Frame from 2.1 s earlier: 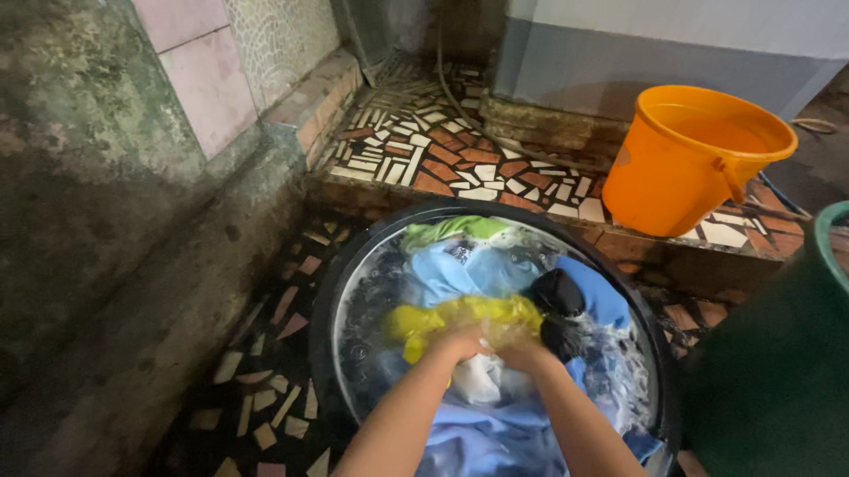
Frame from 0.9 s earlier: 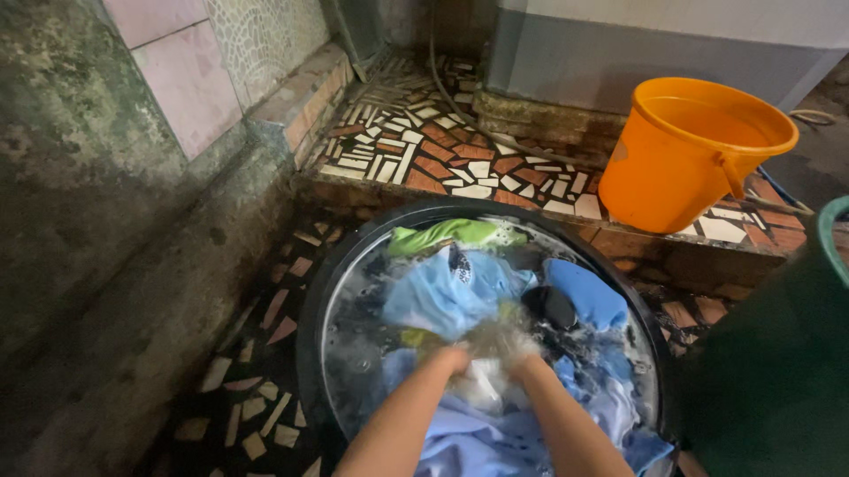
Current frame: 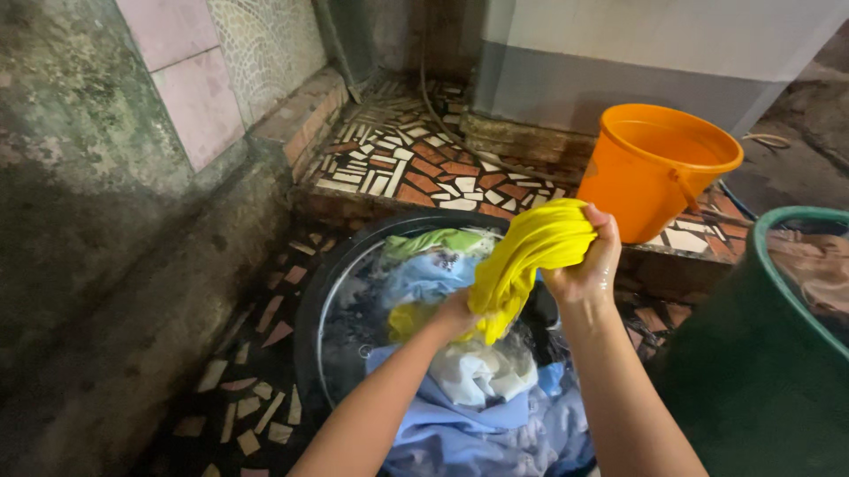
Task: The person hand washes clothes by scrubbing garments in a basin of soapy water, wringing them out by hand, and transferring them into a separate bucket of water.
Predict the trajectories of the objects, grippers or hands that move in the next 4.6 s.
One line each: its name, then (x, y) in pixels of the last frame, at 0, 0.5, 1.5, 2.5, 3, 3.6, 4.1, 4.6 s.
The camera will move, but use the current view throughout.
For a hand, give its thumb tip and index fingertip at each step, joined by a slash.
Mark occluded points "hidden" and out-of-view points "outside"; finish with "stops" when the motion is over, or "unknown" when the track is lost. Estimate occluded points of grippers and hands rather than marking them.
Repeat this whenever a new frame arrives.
yellow garment: (520, 262) (488, 262) (498, 276) (578, 292) (700, 292) outside outside outside
left hand: (495, 315)/(492, 289) (477, 227)/(493, 225) (491, 244)/(514, 243) (591, 266)/(593, 275) (682, 246)/(692, 253) outside outside outside
right hand: (591, 205)/(569, 200) (493, 281)/(465, 273) (516, 274)/(509, 254) (611, 323)/(619, 303) (768, 298)/(767, 277) outside outside outside

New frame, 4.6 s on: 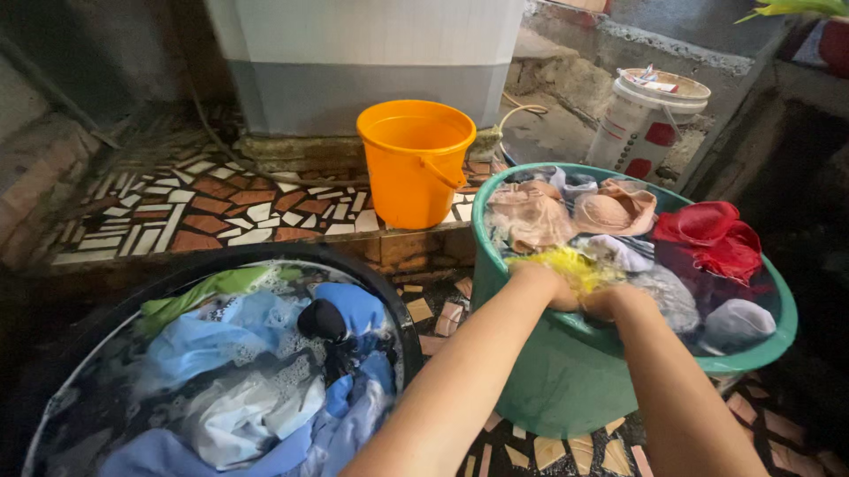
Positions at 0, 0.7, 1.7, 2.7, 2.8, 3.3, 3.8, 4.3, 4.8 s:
yellow garment: (570, 269) (573, 264) (501, 267) stops
blue and black garment: (341, 315) (341, 315) (325, 310) (227, 372) (226, 369) (207, 365) (60, 378) (27, 463) (27, 463)
left hand: (582, 298)/(575, 274) (562, 287)/(552, 270) (277, 435)/(273, 385) (262, 362)/(250, 317) (272, 384)/(266, 339) (261, 377)/(259, 363) (238, 355)/(251, 333) (254, 401)/(251, 360) (279, 424)/(272, 384)
right hand: (583, 311)/(577, 288) (604, 271)/(613, 277) (327, 355)/(339, 321) (328, 308)/(342, 292) (345, 313)/(355, 304) (279, 349)/(284, 357) (254, 377)/(255, 365) (279, 373)/(270, 362) (304, 403)/(306, 386)

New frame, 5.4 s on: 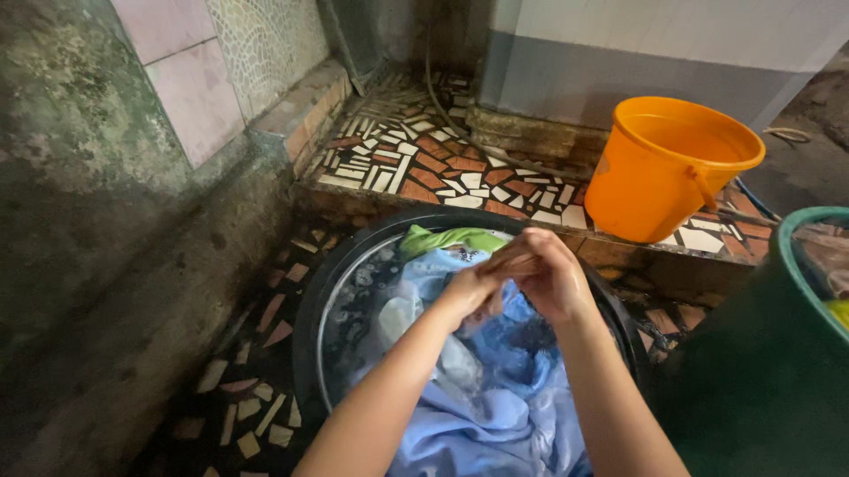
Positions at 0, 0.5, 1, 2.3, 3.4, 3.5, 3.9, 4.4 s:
small brown garment: (508, 269) (517, 275) (490, 317) (646, 269) outside outside outside outside
left hand: (508, 283)/(504, 257) (507, 271)/(508, 250) (507, 290)/(491, 309) (644, 290)/(631, 244) outside outside (634, 291)/(639, 273) (478, 426)/(482, 374)
right hand: (531, 240)/(523, 235) (535, 243)/(524, 250) (498, 284)/(502, 286) (666, 266)/(679, 241) outside outside (691, 264)/(692, 247) (499, 394)/(496, 368)

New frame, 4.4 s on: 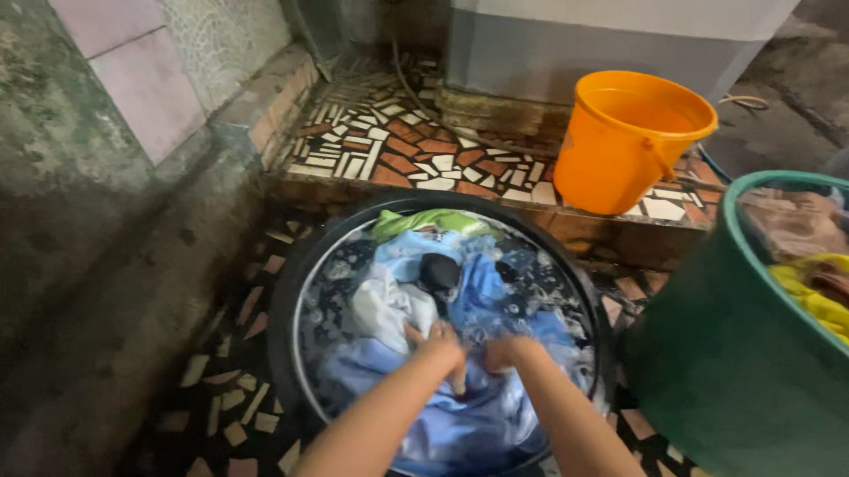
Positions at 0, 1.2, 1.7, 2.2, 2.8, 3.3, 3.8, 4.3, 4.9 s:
large periwinkle blue garment: (458, 397) (436, 343) (448, 333) (449, 303) (447, 317) (430, 309) (448, 325) (445, 327) (418, 310)
left hand: (460, 399)/(463, 349) (424, 409)/(447, 343) (441, 315)/(446, 310) (472, 280)/(469, 242) (432, 323)/(440, 314) (427, 294)/(438, 274) (439, 375)/(442, 341) (433, 354)/(438, 324) (441, 334)/(422, 247)
right hand: (481, 368)/(477, 343) (469, 397)/(448, 346) (466, 326)/(476, 323) (485, 251)/(491, 233) (478, 323)/(468, 296) (474, 289)/(475, 275) (442, 367)/(439, 341) (458, 334)/(468, 329) (473, 212)/(465, 220)

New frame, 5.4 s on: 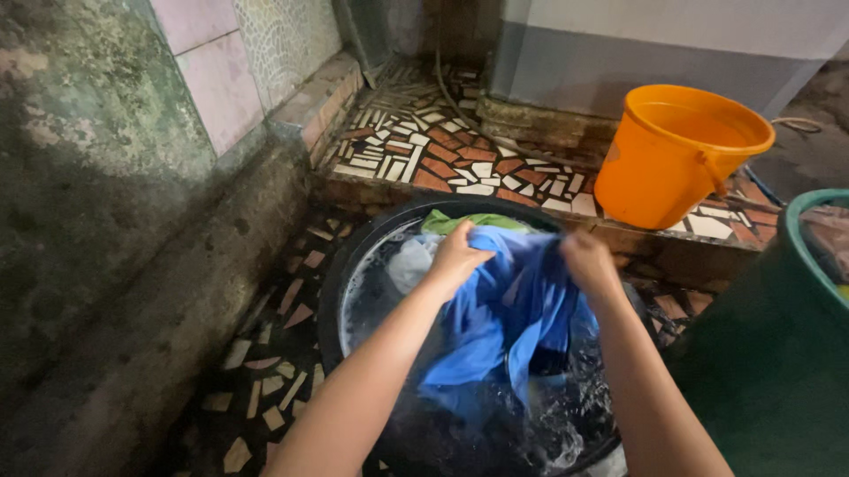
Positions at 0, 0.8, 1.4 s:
large periwinkle blue garment: (504, 298) (494, 338) (498, 325)
left hand: (495, 252)/(475, 225) (470, 378)/(472, 339) (479, 314)/(472, 303)
right hand: (564, 240)/(561, 236) (496, 373)/(490, 332) (505, 362)/(500, 310)

